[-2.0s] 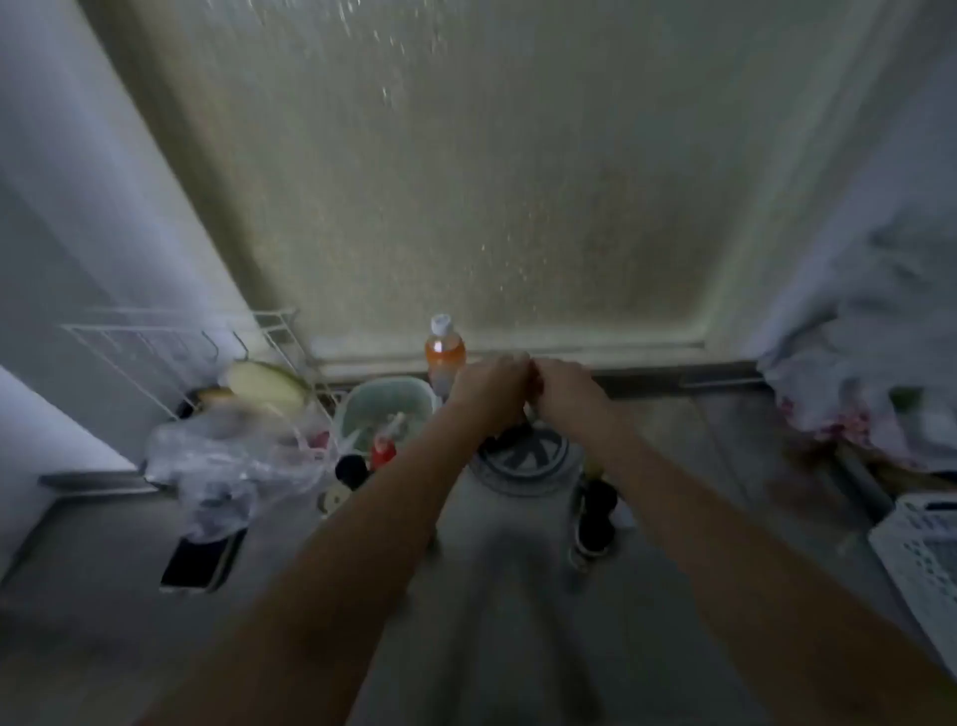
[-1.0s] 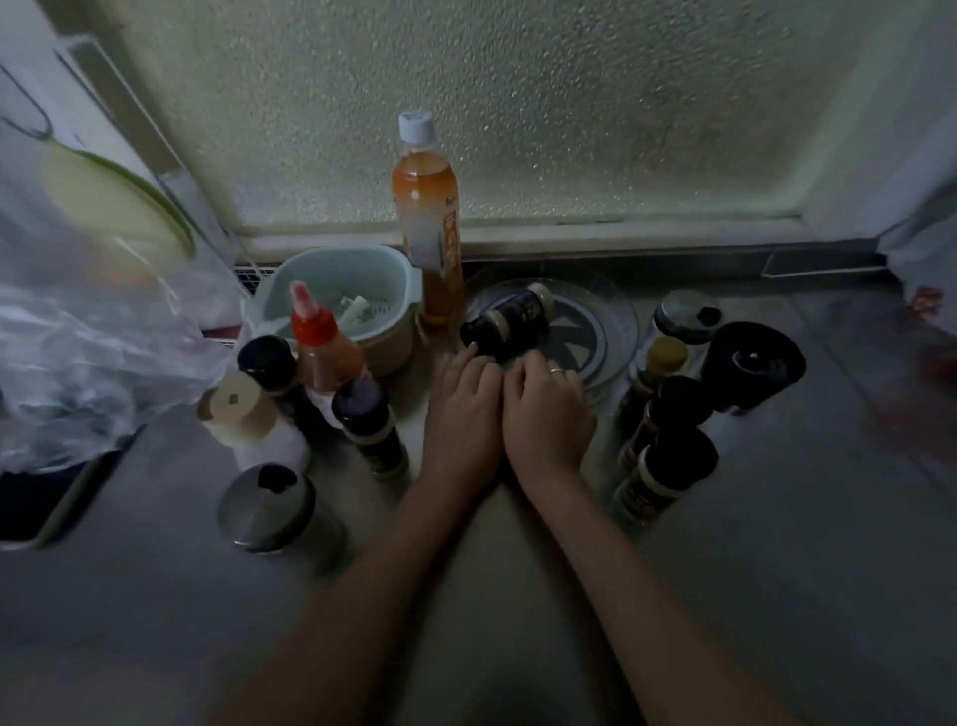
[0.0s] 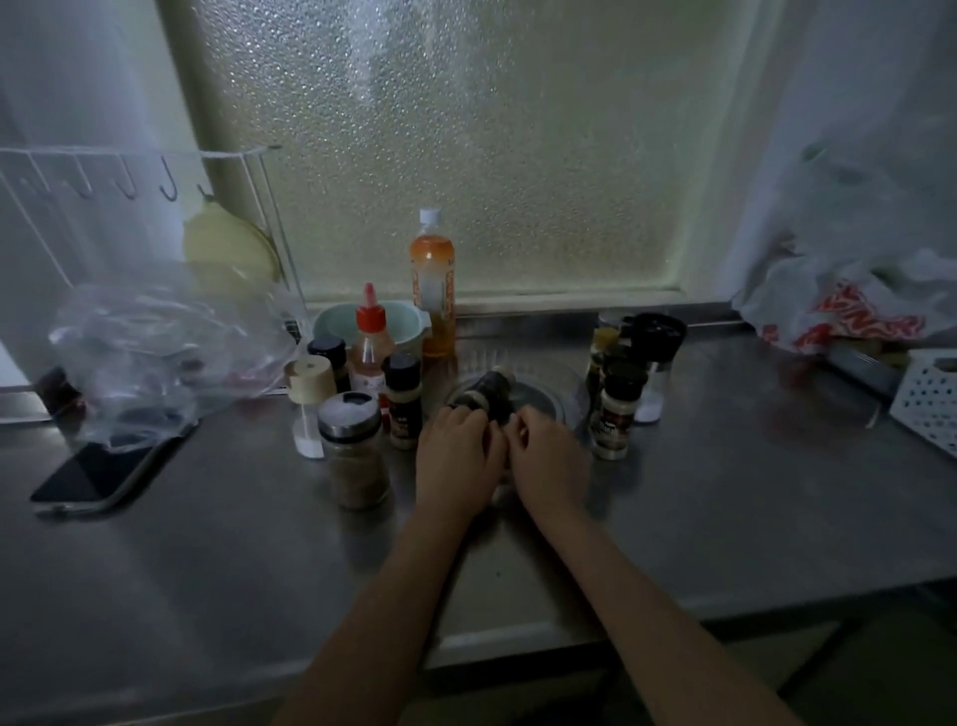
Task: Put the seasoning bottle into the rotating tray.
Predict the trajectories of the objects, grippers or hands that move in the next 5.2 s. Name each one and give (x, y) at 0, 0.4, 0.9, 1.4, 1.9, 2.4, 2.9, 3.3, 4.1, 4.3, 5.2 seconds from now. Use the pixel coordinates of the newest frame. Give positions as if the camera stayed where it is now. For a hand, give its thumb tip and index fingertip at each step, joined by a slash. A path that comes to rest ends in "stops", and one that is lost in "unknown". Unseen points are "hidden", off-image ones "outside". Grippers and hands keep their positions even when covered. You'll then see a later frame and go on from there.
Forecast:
black-capped spice bottle: (483, 397) (484, 400) (480, 393) (489, 364) (481, 367) (480, 367) (482, 366) (480, 365) (481, 364) (481, 364) (472, 357)
black-capped reddish spice bottle: (612, 363) (612, 363) (612, 363) (612, 363) (612, 363) hidden hidden hidden (591, 334) (548, 311) (504, 332)
black-capped spice bottle: (616, 412) (616, 412) (616, 412) (616, 412) (616, 412) (616, 412) (616, 412) (616, 412) (603, 410) (567, 375) (545, 372)
left hand: (491, 422)/(488, 443) (473, 423)/(464, 405) (465, 402)/(464, 376) (479, 389)/(476, 383) (481, 391)/(481, 385) (497, 395)/(496, 379) (499, 392)/(496, 374) (497, 393)/(495, 374) (497, 391)/(495, 374) (495, 391)/(493, 374) (488, 395)/(484, 371)
right hand: (515, 414)/(516, 434) (510, 392)/(478, 362) (489, 391)/(476, 370) (490, 370)/(496, 353) (494, 373)/(484, 361) (535, 322)/(529, 315) (611, 334)/(629, 309) (605, 339)/(619, 329) (585, 331)/(594, 311) (534, 296)/(546, 270) (506, 302)/(532, 279)

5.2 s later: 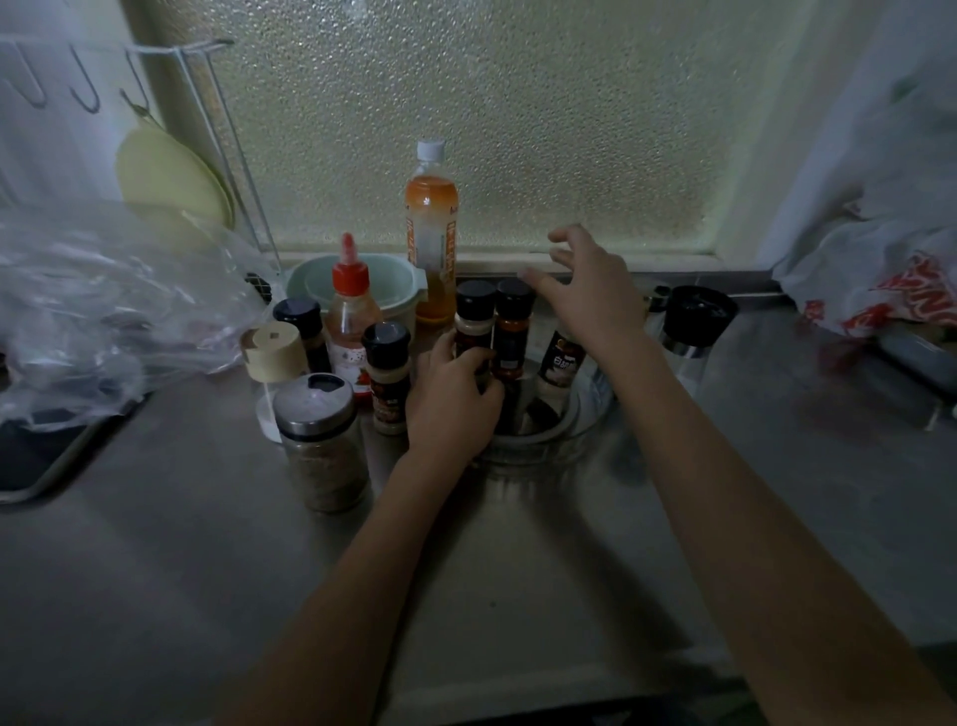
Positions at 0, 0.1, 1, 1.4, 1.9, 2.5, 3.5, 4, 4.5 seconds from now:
black-capped spice bottle: (562, 356) (554, 359) (550, 333) (538, 349) stops
black-topped salt grinder: (690, 343) (690, 343) (690, 343) (705, 326) (686, 318) (587, 327) (566, 293) stops
black-capped spice bottle: (389, 377) (389, 377) (389, 377) (389, 377) (389, 377) (389, 377) (413, 325) (472, 346) (486, 354)
left hand: (490, 376)/(488, 346) (491, 375)/(488, 347) (491, 374)/(487, 357) (487, 365)/(466, 349) (489, 363)/(454, 318) (480, 373)/(471, 325) (427, 318)/(402, 273) (487, 341)/(478, 319) (509, 370)/(468, 306)
right hand: (518, 265)/(551, 237) (517, 265)/(543, 246) (539, 342)/(562, 322) (640, 303)/(670, 282) (647, 312)/(710, 302) (572, 324)/(614, 294) (618, 325)/(655, 308) (646, 288)/(687, 283) (625, 287)/(646, 286)

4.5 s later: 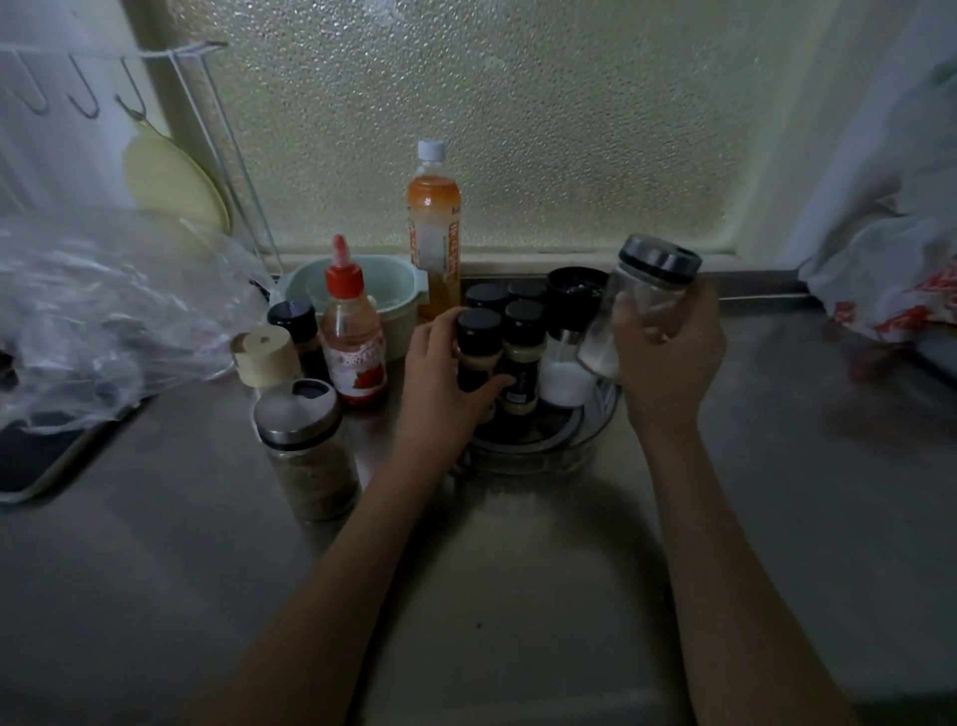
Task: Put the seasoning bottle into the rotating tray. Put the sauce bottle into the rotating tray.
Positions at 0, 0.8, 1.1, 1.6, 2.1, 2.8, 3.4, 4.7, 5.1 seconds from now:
clear round rotating tray: (531, 421) (531, 421) (529, 422) (527, 421) (525, 420) (523, 421) (512, 427) stops
black-capped spice bottle: (477, 361) (519, 385) stops
steel-lidded jar of white seasoning: (639, 305) (581, 376) (576, 299) stops
small yellow-capped bottle: (620, 326) (620, 326) (620, 326) (648, 333) (680, 305) (598, 340) (579, 336) hidden hidden
red-nozzle sauce bottle: (351, 331) (351, 331) (351, 331) (351, 331) (351, 331) (351, 331) (351, 331) (444, 274) (480, 244)
steel-lidded jar of brown seasoning: (307, 449) (307, 449) (307, 449) (307, 449) (307, 449) (307, 449) (307, 449) (350, 327) (438, 347)
left hand: (507, 376)/(465, 310) (464, 337)/(452, 343) (441, 343)/(443, 348) (456, 368)/(466, 344) (439, 359)/(460, 342) (460, 345)/(455, 317) (466, 356)/(463, 321) (375, 291)/(340, 278) (464, 314)/(432, 289)
right hand: (626, 290)/(651, 289) (580, 360)/(597, 337) (631, 334)/(653, 309) (627, 327)/(639, 324) (661, 287)/(685, 296) (582, 319)/(597, 305) (596, 316)/(593, 305) (437, 210)/(466, 185) (488, 191)/(517, 167)

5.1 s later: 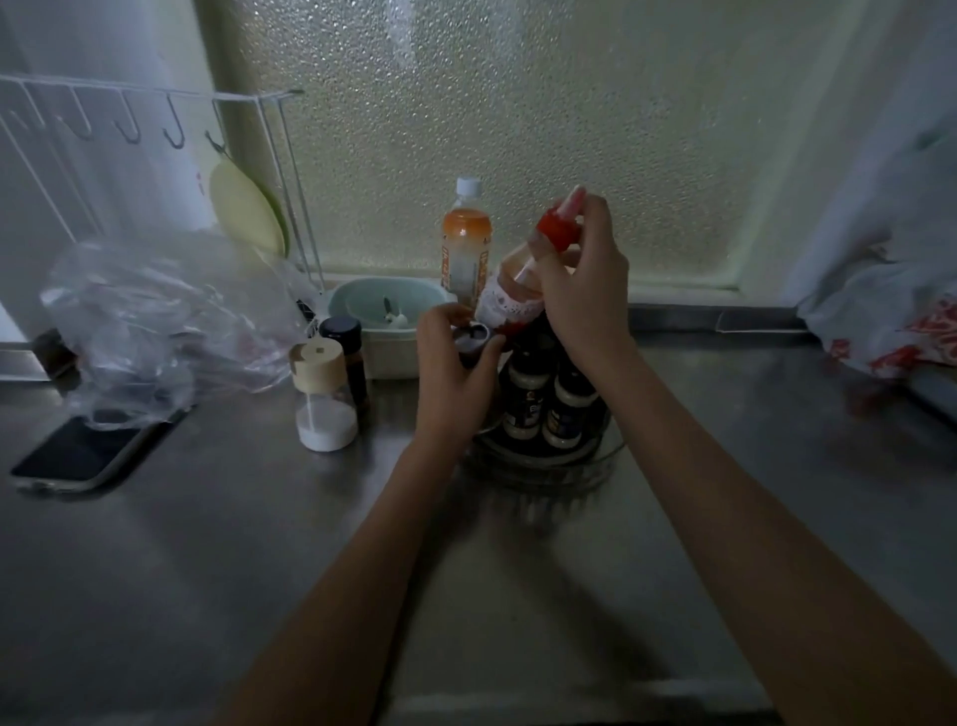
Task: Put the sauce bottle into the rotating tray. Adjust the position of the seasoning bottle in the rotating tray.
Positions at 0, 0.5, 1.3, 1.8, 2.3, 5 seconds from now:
red-nozzle sauce bottle: (526, 274) (480, 314) stops
steel-lidded jar of brown seasoning: (474, 364) (463, 386) (468, 409) (468, 409) (468, 409) (641, 245)
beige-capped salt dispenser: (323, 395) (323, 395) (307, 356) (531, 380) (597, 404) (597, 404)
black-capped dark spice bottle: (347, 355) (347, 355) (368, 301) (595, 386) (637, 369) (637, 369)
left hand: (500, 335)/(473, 311) (456, 336)/(430, 323) (336, 321)/(286, 320) (562, 354)/(522, 317) (507, 356)/(475, 321) unknown
right hand: (532, 229)/(557, 209) (455, 287)/(484, 261) (355, 306)/(359, 264) (578, 376)/(578, 331) (626, 365)/(620, 359) (616, 212)/(661, 198)

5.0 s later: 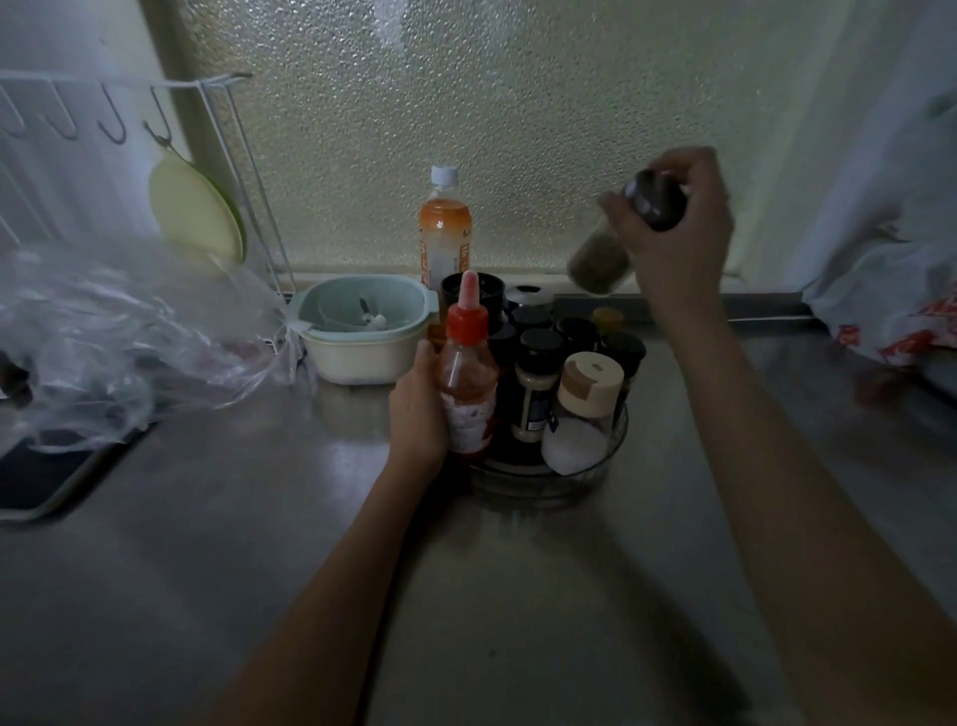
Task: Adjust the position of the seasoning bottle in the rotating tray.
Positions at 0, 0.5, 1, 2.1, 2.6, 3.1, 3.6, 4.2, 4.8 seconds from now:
small yellow-capped bottle: (607, 322) (607, 322) (607, 322) (607, 322) (618, 341) hidden hidden (625, 347) (607, 367)
red-nozzle sauce bottle: (467, 377) (467, 377) (467, 377) (446, 369) (472, 369) (476, 365) (478, 366) (467, 363) (467, 363)
steel-lidded jar of brown seasoning: (625, 232) (580, 295) (578, 297) (593, 323) stops
beige-capped salt dispenser: (582, 413) (582, 413) (582, 413) (582, 413) (582, 413) (561, 424) (564, 412) (556, 385) (539, 374)
right hand: (598, 196)/(649, 179) (547, 292)/(566, 269) (541, 307)/(554, 285) (654, 297)/(597, 311) (631, 340)/(619, 333) (522, 399)/(556, 344) (528, 391)/(577, 338) (711, 327)/(702, 302) (609, 358)/(588, 368)

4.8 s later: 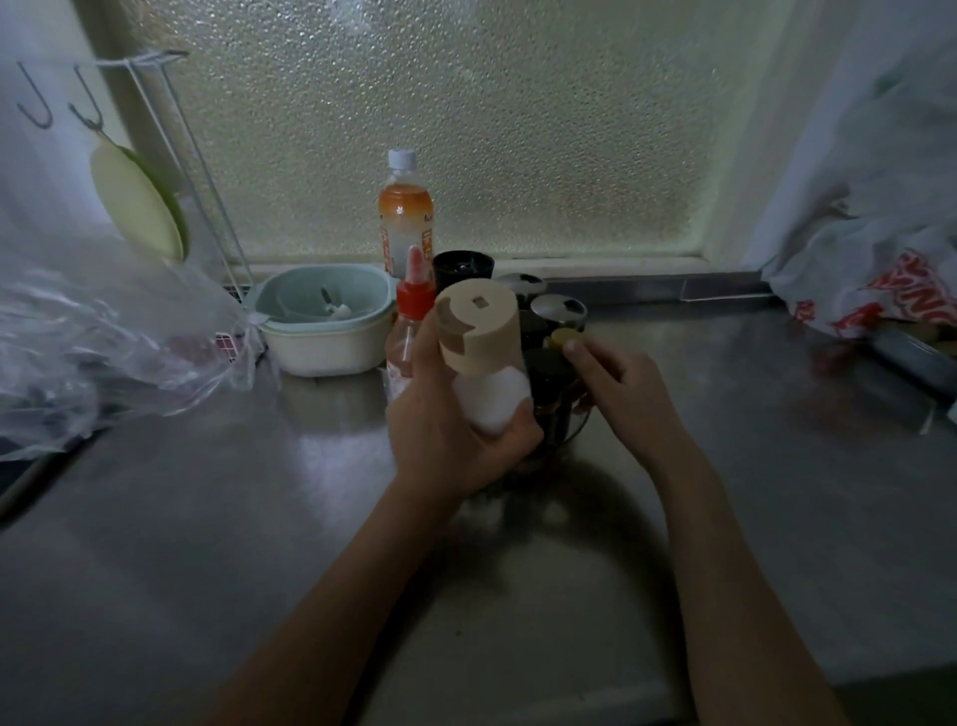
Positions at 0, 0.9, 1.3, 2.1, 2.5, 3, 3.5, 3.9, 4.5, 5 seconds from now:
small yellow-capped bottle: (564, 347) (564, 350) (564, 352) (497, 327) (496, 324) (528, 338) (543, 347) (539, 344) (491, 320) (492, 319)
beige-capped salt dispenser: (484, 355) (538, 312) (652, 298) (577, 356) (560, 358) (587, 339) (579, 345) (579, 347) (561, 388) (561, 388)
black-capped dark spice bottle: (550, 386) (539, 388) (534, 389) (475, 374) (476, 375) (507, 389) (522, 398) (518, 399) (482, 382) (483, 379)
left hand: (527, 391)/(442, 305) (554, 373)/(470, 278) (560, 411)/(525, 320) (515, 373)/(473, 325) (515, 369)/(474, 318) (538, 390)/(495, 335) (551, 397)/(508, 345) (548, 396)/(508, 340) (523, 373)/(474, 319) (519, 371)/(471, 320)
right hand: (567, 339)/(549, 350) (510, 354)/(524, 308) (623, 308)/(648, 287) (564, 365)/(577, 332) (551, 378)/(571, 331) (564, 356)/(600, 325) (550, 358)/(578, 329) (567, 346)/(601, 316) (494, 337)/(505, 306) (502, 352)/(526, 319)

